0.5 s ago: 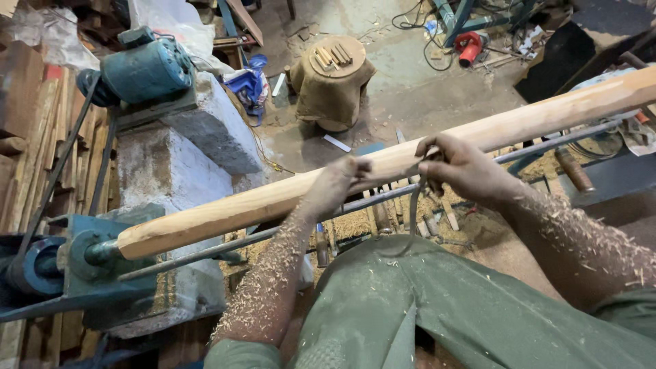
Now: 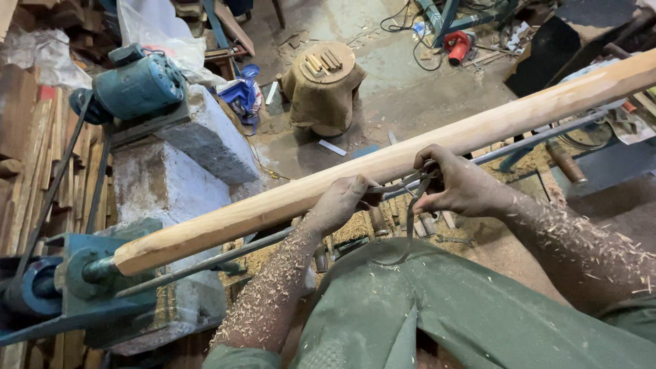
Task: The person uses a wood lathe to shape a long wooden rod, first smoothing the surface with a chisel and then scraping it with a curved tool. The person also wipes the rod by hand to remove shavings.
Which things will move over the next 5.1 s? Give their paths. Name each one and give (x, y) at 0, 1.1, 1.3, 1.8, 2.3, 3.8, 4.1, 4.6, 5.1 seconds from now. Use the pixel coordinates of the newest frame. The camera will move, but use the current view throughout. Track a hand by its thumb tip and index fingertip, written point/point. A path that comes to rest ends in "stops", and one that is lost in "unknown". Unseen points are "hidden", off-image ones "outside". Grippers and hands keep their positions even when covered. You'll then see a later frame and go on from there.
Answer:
metal outside calipers: (412, 200) (418, 145) (412, 149) (413, 147) (413, 147) (413, 193) (417, 200) (420, 182) (413, 152)
left hand: (360, 176)/(380, 193) (305, 172)/(295, 179) (309, 178)/(292, 188) (313, 178)/(294, 190) (315, 176)/(295, 188) (353, 171)/(375, 182) (361, 176)/(381, 193) (341, 165)/(355, 167) (304, 177)/(286, 190)
right hand: (413, 208)/(418, 168) (433, 124)/(441, 117) (422, 124)/(430, 118) (422, 123)/(428, 113) (419, 125)/(424, 116) (420, 181)/(419, 165) (427, 206)/(424, 164) (432, 164)/(435, 155) (422, 136)/(429, 125)

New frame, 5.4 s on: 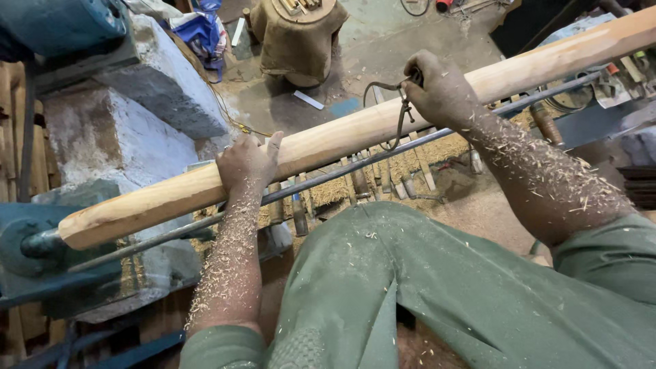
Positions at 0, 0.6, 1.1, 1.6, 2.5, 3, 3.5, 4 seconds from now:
metal outside calipers: (394, 107) (391, 108) (391, 105) (392, 104) (422, 121) (430, 124) (406, 117) (395, 152)
long wooden rod: (355, 131) (350, 133) (349, 134) (348, 133) (342, 133) (342, 129) (335, 132) (358, 122)
left hand: (280, 135)/(258, 147) (283, 135)/(260, 147) (284, 133)/(259, 149) (285, 135)/(259, 149) (291, 150)/(264, 157) (292, 155)/(262, 152) (284, 134)/(271, 142) (378, 151)/(378, 141)
right hand: (405, 86)/(412, 74) (398, 82)/(404, 70) (396, 78)/(401, 66) (400, 81)/(406, 68) (438, 109)/(450, 99) (453, 116)/(462, 105) (424, 101)/(435, 93) (395, 140)/(401, 119)

